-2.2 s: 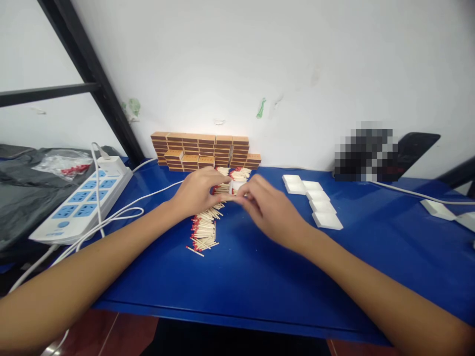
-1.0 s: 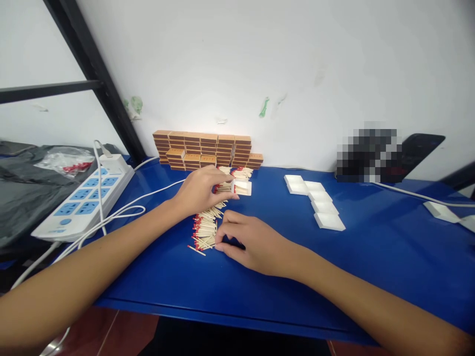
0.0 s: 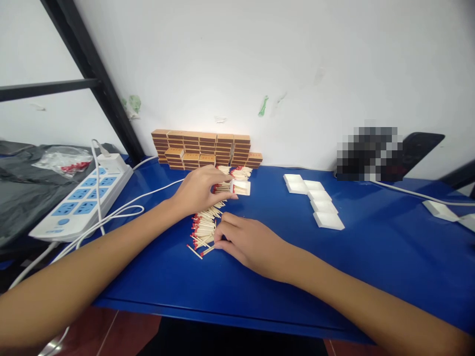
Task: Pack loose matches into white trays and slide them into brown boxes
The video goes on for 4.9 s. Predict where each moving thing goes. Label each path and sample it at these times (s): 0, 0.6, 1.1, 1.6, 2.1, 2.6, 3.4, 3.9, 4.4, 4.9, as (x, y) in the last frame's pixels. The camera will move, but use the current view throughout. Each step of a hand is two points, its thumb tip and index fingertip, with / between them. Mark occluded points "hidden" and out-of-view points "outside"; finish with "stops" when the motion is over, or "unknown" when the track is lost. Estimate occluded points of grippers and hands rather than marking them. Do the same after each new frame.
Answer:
red-tipped match: (208, 251) (210, 254) (244, 183) hidden hidden hidden hidden hidden hidden hidden
red-tipped match: hidden hidden hidden (208, 243) (205, 244) (204, 243) (243, 184) (243, 186) (242, 188) hidden
right hand: (217, 242)/(219, 245) (218, 248)/(221, 251) (254, 184)/(252, 186) (232, 211)/(232, 213) (206, 249)/(211, 244) (210, 241)/(215, 242) (254, 185)/(253, 188) (254, 188)/(251, 190) stops

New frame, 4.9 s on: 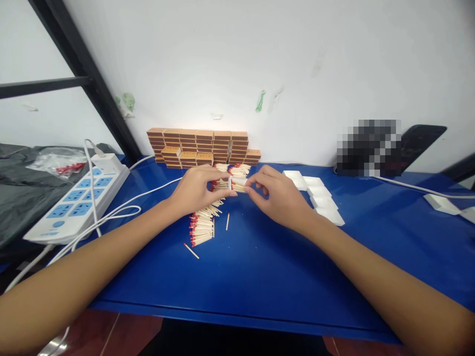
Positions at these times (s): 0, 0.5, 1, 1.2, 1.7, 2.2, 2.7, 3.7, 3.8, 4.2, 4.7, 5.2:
red-tipped match: (228, 222) (228, 222) (228, 222) (228, 222) (228, 222) (222, 221) (222, 220) (229, 214) (231, 211) (250, 179) (241, 187) hidden
right hand: (249, 188)/(248, 191) (251, 189)/(249, 190) (250, 190)/(249, 191) (249, 191)/(248, 191) (243, 195)/(243, 197) (224, 228)/(229, 230) (224, 228)/(228, 227) (241, 213)/(239, 217) (241, 211)/(240, 213) (258, 179)/(260, 182) (247, 188)/(249, 190) (220, 248)/(223, 250)

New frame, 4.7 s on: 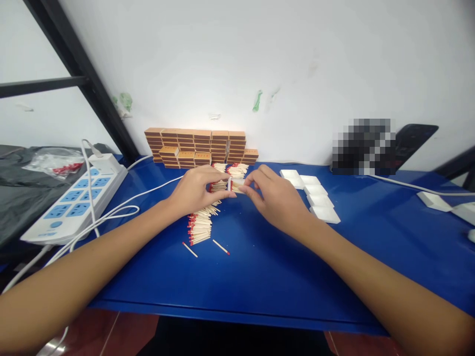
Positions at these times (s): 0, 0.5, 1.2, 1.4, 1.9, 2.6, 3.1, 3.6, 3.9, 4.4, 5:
red-tipped match: (221, 246) (214, 248) (201, 238) (193, 260) (186, 272) (196, 259) (238, 180) (237, 184) hidden hidden hidden
red-tipped match: (190, 249) (190, 249) (190, 249) (190, 249) (189, 248) (198, 258) (238, 180) (237, 184) hidden hidden hidden
right hand: (244, 187)/(247, 188) (218, 247)/(221, 248) (209, 238)/(198, 251) (202, 246)/(201, 255) (190, 267)/(193, 263) (208, 251)/(213, 255) (250, 182)/(250, 186) (247, 186)/(246, 189) (249, 185)/(246, 185) (210, 239)/(208, 240) (206, 240)/(208, 242)

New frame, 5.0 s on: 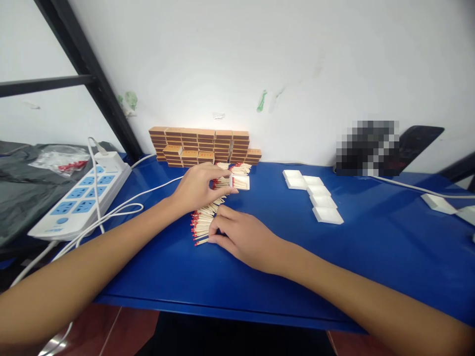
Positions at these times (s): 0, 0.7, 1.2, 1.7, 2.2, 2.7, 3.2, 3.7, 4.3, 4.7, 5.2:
small bunch of matches: (202, 241) (242, 179) hidden hidden hidden hidden hidden hidden hidden hidden hidden
red-tipped match: hidden hidden (203, 236) (202, 237) (202, 242) (226, 202) (242, 177) (242, 179) (242, 182) hidden hidden
right hand: (211, 238)/(212, 240) (251, 182)/(249, 183) (245, 189)/(240, 191) (212, 235)/(210, 239) (210, 238)/(212, 241) (233, 201)/(233, 203) (252, 179)/(251, 181) (253, 181)/(251, 181) (252, 182)/(249, 184) (215, 226)/(212, 227) (209, 237)/(208, 238)

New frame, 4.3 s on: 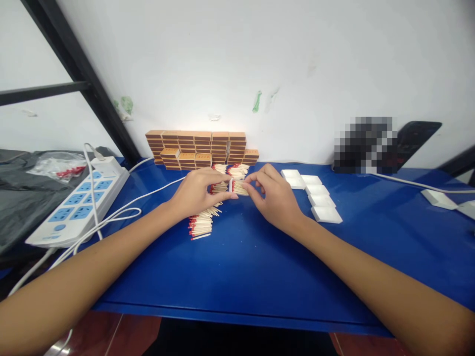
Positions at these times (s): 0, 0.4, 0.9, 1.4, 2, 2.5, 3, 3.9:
red-tipped match: (200, 236) (200, 236) (198, 244) (237, 181) hidden hidden hidden hidden
left hand: (238, 199)/(233, 181) (234, 190)/(228, 177) stops
right hand: (248, 184)/(246, 185) (212, 229)/(210, 230) (207, 241)/(206, 241) (248, 181)/(247, 183) (229, 204)/(224, 205) (207, 233)/(207, 235) (209, 237)/(210, 237) (214, 236)/(216, 238)

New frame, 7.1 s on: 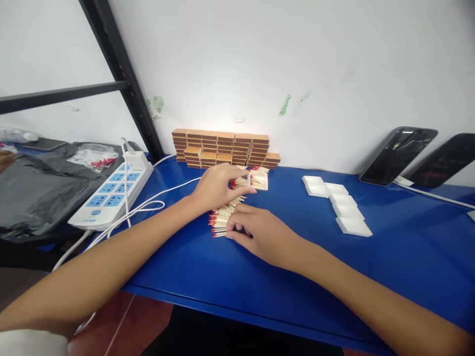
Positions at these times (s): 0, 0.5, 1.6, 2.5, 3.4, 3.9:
red-tipped match: (220, 234) (260, 187) (264, 185) hidden hidden hidden
small bunch of matches: hidden hidden (223, 227) (220, 233) (263, 181) hidden
left hand: (256, 193)/(252, 176) (256, 193)/(252, 178) (263, 200)/(259, 180) (258, 191)/(253, 175) (262, 197)/(257, 179) (256, 190)/(251, 175)
right hand: (229, 232)/(232, 236) (270, 188)/(270, 191) (274, 185)/(271, 188) (231, 230)/(230, 234) (274, 183)/(272, 184) (239, 222)/(236, 223)

